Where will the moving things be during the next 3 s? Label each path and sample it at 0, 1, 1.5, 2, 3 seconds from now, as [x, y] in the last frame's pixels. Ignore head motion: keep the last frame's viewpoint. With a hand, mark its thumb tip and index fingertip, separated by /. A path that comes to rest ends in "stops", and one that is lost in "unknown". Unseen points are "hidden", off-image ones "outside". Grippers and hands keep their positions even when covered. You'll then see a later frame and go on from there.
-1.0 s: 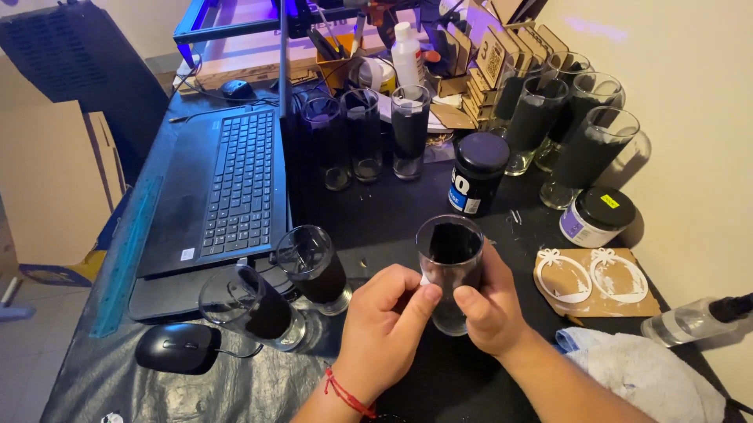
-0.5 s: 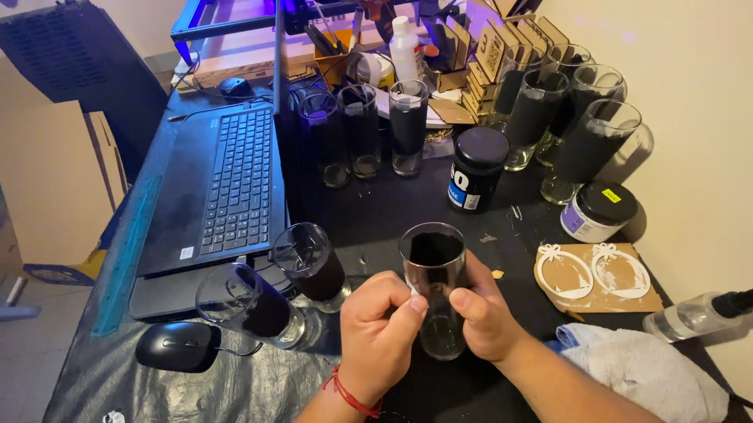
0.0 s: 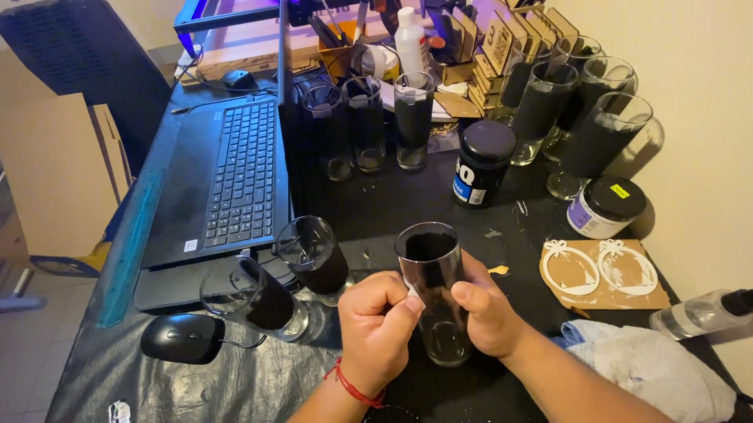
tall drinking glass with black coating: [437, 294] [442, 303] [451, 282] [450, 286] [464, 277]
small white sticker: [412, 291] [413, 298] [423, 270] [419, 268] [403, 269]
left hand: [418, 296]/[403, 325] [410, 306]/[391, 330] [431, 285]/[422, 289] [409, 275]/[416, 287] [394, 272]/[397, 277]
right hand: [452, 286]/[417, 267] [457, 272]/[401, 268] [473, 263]/[427, 264] [477, 259]/[420, 245] [491, 236]/[433, 229]

